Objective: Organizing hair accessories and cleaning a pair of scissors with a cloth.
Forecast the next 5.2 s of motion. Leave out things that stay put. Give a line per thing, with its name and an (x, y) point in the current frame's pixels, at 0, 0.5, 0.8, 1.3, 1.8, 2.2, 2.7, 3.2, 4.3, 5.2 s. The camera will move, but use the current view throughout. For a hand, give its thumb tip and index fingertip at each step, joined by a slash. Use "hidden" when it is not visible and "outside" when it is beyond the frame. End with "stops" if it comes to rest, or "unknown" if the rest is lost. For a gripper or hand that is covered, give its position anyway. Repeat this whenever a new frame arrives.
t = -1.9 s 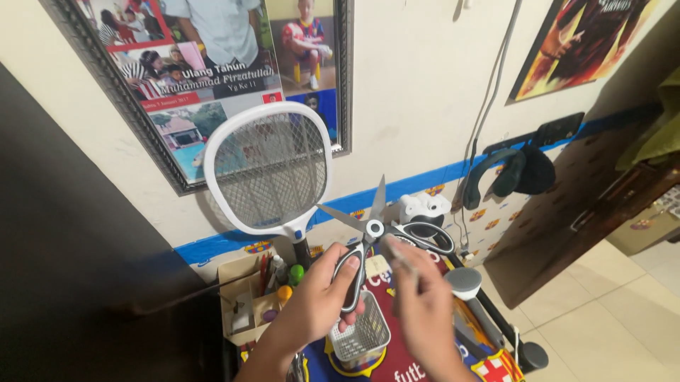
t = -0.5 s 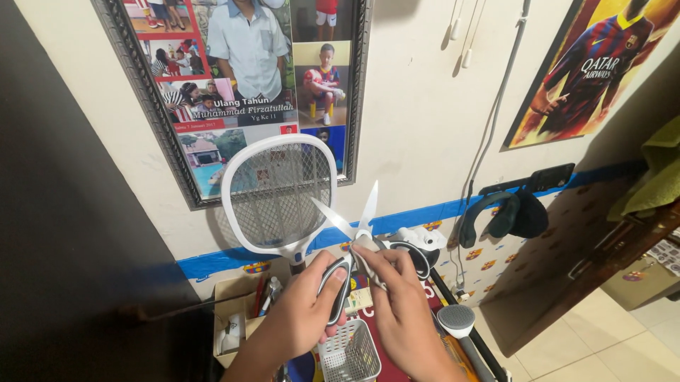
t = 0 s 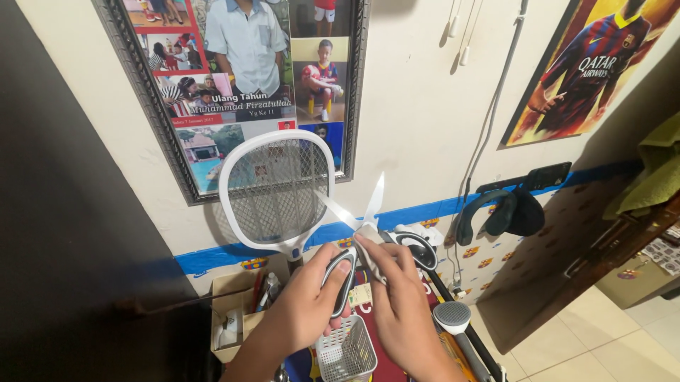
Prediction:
kitchen scissors with black and white handles: (367, 233) (362, 230) (361, 230) (365, 227) (366, 234) (367, 229) (358, 236) (345, 256) (323, 264) (325, 268)
small beige cloth: (371, 255) (367, 253) (370, 253) (372, 253) (378, 258) (372, 255) (395, 280) (411, 285) (365, 278) (405, 287)
left hand: (347, 266)/(352, 267) (343, 263)/(352, 262) (344, 263)/(352, 265) (348, 265)/(352, 272) (348, 265)/(352, 274) (348, 262)/(354, 263) (335, 257)/(344, 259) (359, 258)/(362, 261) (320, 247)/(343, 248) (329, 263)/(343, 270)
right hand: (379, 282)/(358, 238) (380, 281)/(358, 240) (384, 279)/(361, 241) (383, 279)/(362, 237) (387, 277)/(370, 244) (381, 280)/(367, 237) (392, 282)/(383, 244) (387, 283)/(389, 270) (371, 323)/(359, 287) (433, 285)/(410, 287)

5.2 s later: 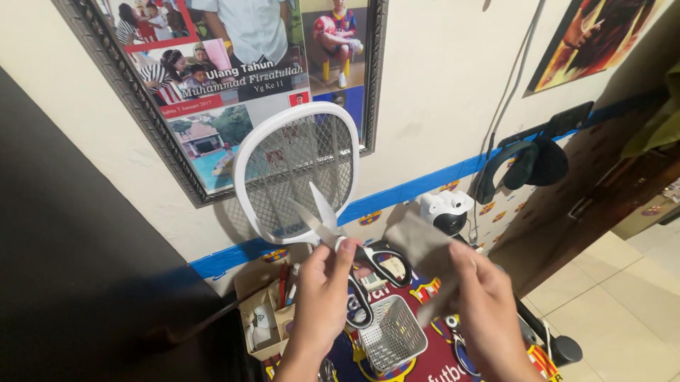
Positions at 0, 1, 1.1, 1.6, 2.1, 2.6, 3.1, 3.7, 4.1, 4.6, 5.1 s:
kitchen scissors with black and white handles: (342, 247) (341, 257) (335, 255) (325, 252) (311, 253) (345, 282) (363, 300) (365, 304) (365, 298) (374, 280) (364, 279)
small beige cloth: (425, 258) (389, 287) (400, 292) (398, 289) (397, 295) (398, 294) (373, 236) (376, 234) (388, 280) (397, 281) (426, 270)
left hand: (346, 241)/(361, 247) (345, 251)/(356, 255) (341, 250)/(353, 255) (322, 242)/(336, 249) (310, 242)/(324, 249) (346, 268)/(353, 281) (372, 305)/(369, 304) (372, 309)/(366, 312) (375, 306)/(371, 300) (369, 316)/(349, 272) (375, 324)/(332, 264)
right hand: (455, 254)/(429, 258) (403, 273)/(368, 257) (409, 273)/(378, 262) (407, 264)/(381, 259) (409, 271)/(383, 266) (414, 270)/(394, 269) (404, 297)/(372, 252) (407, 302)/(372, 257) (393, 276)/(386, 265) (393, 263)/(388, 262) (433, 259)/(428, 254)

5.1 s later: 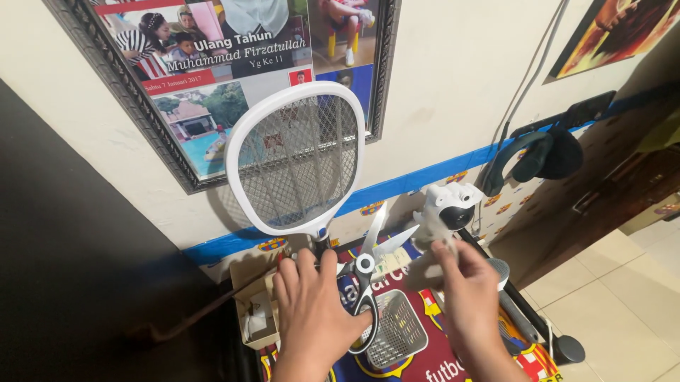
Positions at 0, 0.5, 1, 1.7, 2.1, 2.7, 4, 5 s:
kitchen scissors with black and white handles: (363, 268) (359, 274) (356, 274) (361, 267) (360, 268) (360, 276) (359, 282) (347, 275)
small beige cloth: (428, 260) (377, 239) (374, 242) (385, 236) (398, 235) (374, 252) (426, 270) (387, 236)
left hand: (373, 314)/(330, 252) (369, 313)/(331, 250) (366, 308)/(328, 253) (366, 310)/(329, 252) (366, 312)/(327, 255) (367, 326)/(347, 260) (378, 312)/(362, 285) (288, 271)/(369, 311)
right hand: (436, 249)/(430, 243) (413, 285)/(380, 244) (408, 288)/(377, 244) (405, 286)/(386, 236) (415, 284)/(393, 234) (384, 291)/(362, 257) (431, 230)/(429, 223) (399, 266)/(374, 233)

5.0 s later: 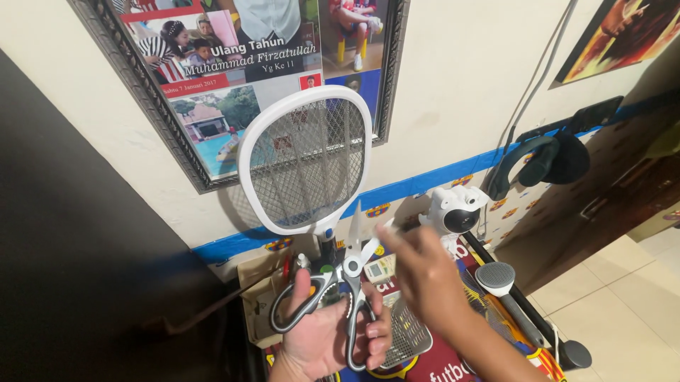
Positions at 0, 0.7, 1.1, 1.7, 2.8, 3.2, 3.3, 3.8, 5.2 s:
kitchen scissors with black and white handles: (351, 273) (350, 274) (363, 280) stops
small beige cloth: (390, 236) (386, 275) (392, 227) (398, 272) (402, 275) (396, 281) (404, 263) (406, 278) (401, 274)
left hand: (293, 267)/(371, 309) (297, 268)/(368, 315) (307, 272)/(374, 324) (312, 273)/(372, 327) (305, 275)/(369, 327) (305, 276)/(367, 330) (307, 279)/(368, 334) stops
right hand: (402, 266)/(377, 233) (399, 276)/(375, 240) (409, 233)/(396, 218) (400, 247)/(383, 233) (404, 252)/(384, 237) (400, 268)/(379, 238) (403, 261)/(383, 229) (410, 258)/(388, 233) (411, 260)/(387, 230)

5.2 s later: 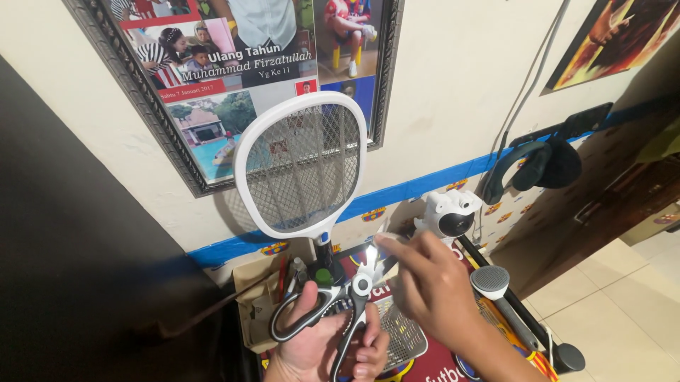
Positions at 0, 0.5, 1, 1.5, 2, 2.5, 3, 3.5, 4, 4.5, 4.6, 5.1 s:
small beige cloth: (399, 278) (395, 242) (403, 272) (395, 290) (390, 286) (402, 304) (393, 292) (396, 297) (396, 283) (389, 265) (390, 268) (386, 264)
left hand: (304, 282)/(363, 341) (303, 280)/(362, 340) (308, 279)/(365, 341) (308, 276)/(364, 339) (308, 275)/(365, 337) (314, 272)/(376, 332) (318, 274)/(377, 335) (312, 272)/(372, 333) (304, 268)/(377, 321) (304, 269)/(394, 315) (306, 270)/(395, 316) (303, 271)/(393, 305)
right hand: (409, 264)/(386, 233) (406, 262)/(385, 234) (411, 257)/(389, 228) (409, 270)/(383, 238) (401, 281)/(375, 249) (408, 297)/(381, 266) (407, 296)/(378, 268) (410, 296)/(380, 268) (409, 297)/(383, 263) (406, 279)/(390, 257) (407, 283)/(386, 255) (401, 284)/(385, 260)

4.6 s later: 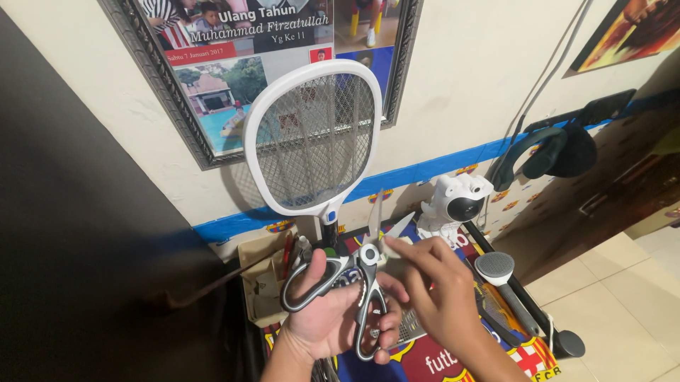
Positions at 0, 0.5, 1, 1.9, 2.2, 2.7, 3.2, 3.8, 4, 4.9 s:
kitchen scissors with black and white handles: (367, 260) (361, 259) (357, 246) (331, 230) (343, 227) (356, 217) (354, 204) (351, 205) (362, 208) (397, 240)
small beige cloth: (396, 250) (393, 246) (388, 255) (383, 274) (407, 255) (373, 272) (375, 258) (375, 276) (387, 264) (428, 207)
left hand: (311, 249)/(400, 297) (309, 249)/(398, 287) (315, 245)/(392, 252) (288, 231)/(353, 252) (303, 223)/(365, 239) (312, 217)/(379, 237) (311, 206)/(376, 219) (304, 203)/(376, 221) (312, 206)/(388, 224) (358, 220)/(412, 275)
right hand: (413, 265)/(393, 237) (407, 266)/(393, 242) (381, 301)/(365, 277) (378, 320)/(371, 295) (414, 258)/(409, 246) (382, 264)/(378, 259) (382, 253)/(378, 250) (381, 276)/(382, 267) (388, 270)/(390, 263) (422, 234)/(416, 218)

